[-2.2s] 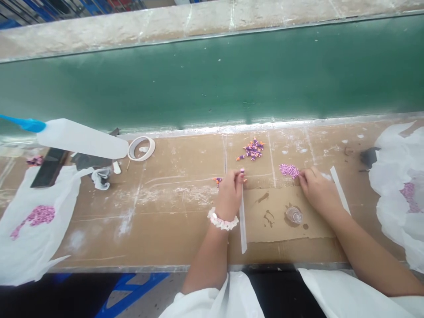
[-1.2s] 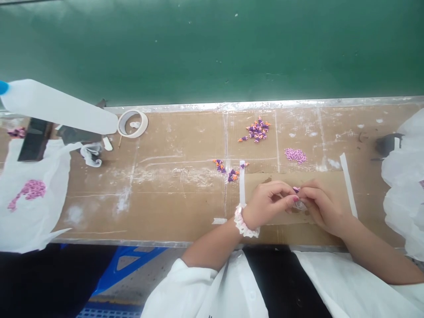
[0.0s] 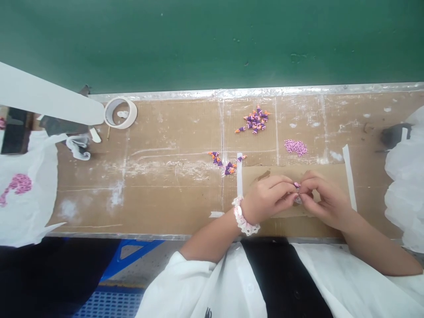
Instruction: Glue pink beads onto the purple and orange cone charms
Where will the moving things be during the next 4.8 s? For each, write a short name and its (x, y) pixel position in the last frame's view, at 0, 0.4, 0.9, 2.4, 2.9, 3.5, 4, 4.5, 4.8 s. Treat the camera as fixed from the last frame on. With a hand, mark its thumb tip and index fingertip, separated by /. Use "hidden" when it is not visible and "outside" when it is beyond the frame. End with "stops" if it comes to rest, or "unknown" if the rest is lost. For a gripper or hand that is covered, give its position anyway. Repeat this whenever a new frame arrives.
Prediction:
purple and orange cone charm: (297, 185) (297, 186) (297, 187) (299, 185) (295, 185) (280, 170) (278, 170) (290, 182) (293, 189)
thin glue applicator stick: hidden hidden hidden hidden hidden (301, 190) (301, 190) (313, 194) (310, 195)
left hand: (294, 196)/(294, 197) (294, 196)/(293, 197) (296, 199)/(296, 199) (300, 200)/(298, 201) (294, 196)/(293, 198) (279, 179)/(289, 172) (282, 173)/(274, 170) (293, 186)/(290, 180) (301, 194)/(294, 189)
right hand: (300, 194)/(301, 198) (299, 195)/(302, 199) (301, 196)/(305, 202) (303, 197)/(306, 203) (301, 197)/(304, 203) (306, 193)/(312, 201) (308, 194)/(312, 201) (316, 195)/(320, 202) (312, 198)/(318, 204)

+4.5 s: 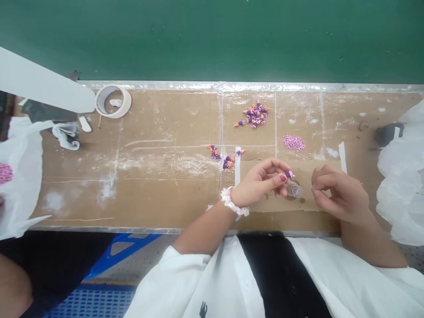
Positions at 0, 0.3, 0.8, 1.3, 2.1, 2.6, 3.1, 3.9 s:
purple and orange cone charm: (288, 175) (290, 183) (294, 190) (294, 194) (295, 194) (288, 180) (258, 117) hidden
thin glue applicator stick: (309, 187) (307, 188) (301, 194) (299, 197) (301, 199) (304, 183) hidden hidden
left hand: (291, 179)/(287, 173) (298, 187)/(291, 183) (301, 195)/(293, 195) (301, 197)/(293, 197) (300, 197)/(294, 197) (291, 183)/(287, 179) (255, 124)/(255, 120) (236, 155)/(238, 158)
right hand: (312, 189)/(317, 194) (309, 191)/(314, 196) (304, 194)/(309, 200) (300, 197)/(303, 204) (303, 198)/(304, 203) (307, 184)/(311, 184) (317, 178)/(320, 185) (308, 159)/(304, 160)

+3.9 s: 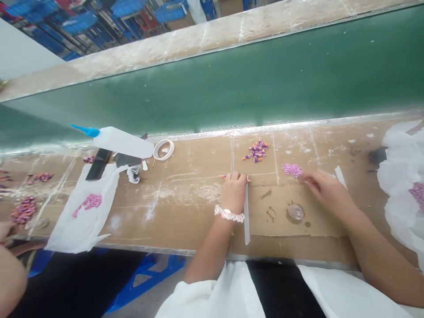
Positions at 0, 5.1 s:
right hand: (307, 182)/(304, 183) (286, 211)/(286, 209)

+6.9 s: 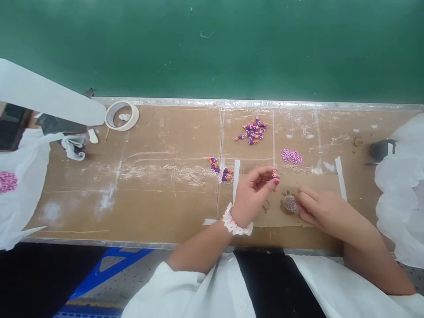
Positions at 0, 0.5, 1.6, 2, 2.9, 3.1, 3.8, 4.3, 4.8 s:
purple and orange cone charm: (276, 176) (280, 181) (291, 199) (291, 200) (293, 203) (296, 204) (299, 213) (300, 218) (298, 213)
thin glue applicator stick: (296, 205) (303, 202) (297, 205) (297, 207) (298, 208) (302, 209) (311, 213) (310, 219) (302, 212)
left hand: (278, 182)/(276, 172) (286, 187)/(280, 179) (298, 203)/(288, 197) (298, 204)/(288, 199) (302, 207)/(291, 201) (303, 207)/(294, 202) (305, 215)/(305, 211) (308, 221)/(304, 223) (299, 215)/(300, 219)
right hand: (301, 203)/(308, 213) (309, 201)/(311, 210) (300, 206)/(299, 214) (301, 206)/(301, 216) (301, 206)/(302, 215) (303, 207)/(305, 216) (316, 214)/(318, 219) (307, 220)/(309, 224) (304, 214)/(303, 217)

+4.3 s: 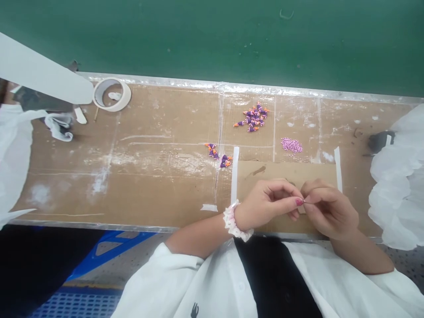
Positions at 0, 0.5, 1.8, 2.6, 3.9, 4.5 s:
purple and orange cone charm: (298, 201) (296, 198) (297, 196) (299, 199) (278, 170) (291, 186)
thin glue applicator stick: (308, 203) (300, 197) (300, 197) (302, 200) (294, 191) (301, 193)
left hand: (307, 204)/(302, 206) (297, 199)/(297, 204) (298, 198)/(297, 202) (299, 201)/(300, 203) (285, 172)/(281, 163) (295, 188)/(294, 183)
right hand: (304, 204)/(307, 207) (302, 200)/(301, 201) (301, 199)/(302, 202) (303, 200)/(305, 204) (298, 190)/(305, 197) (304, 196)/(307, 201)

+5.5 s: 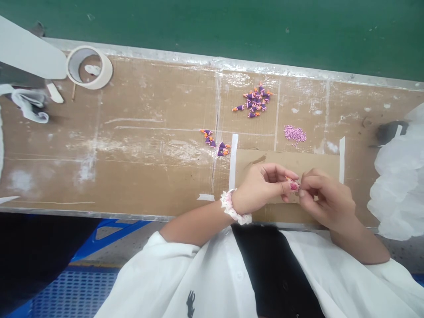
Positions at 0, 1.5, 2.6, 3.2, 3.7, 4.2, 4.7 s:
thin glue applicator stick: (299, 188) hidden (296, 177) (299, 182) (306, 178) (303, 173) (296, 183)
left hand: (304, 187)/(296, 181) (278, 153)/(275, 153) (299, 180)/(292, 182) (297, 185)/(294, 187) (268, 164)/(268, 157) (226, 149)/(226, 150) (225, 142)/(225, 144)
right hand: (302, 189)/(303, 196) (299, 147)/(295, 151) (295, 182)/(298, 180) (299, 182)/(302, 187) (308, 180)/(312, 185) (307, 174)/(309, 178) (301, 185)/(309, 193)

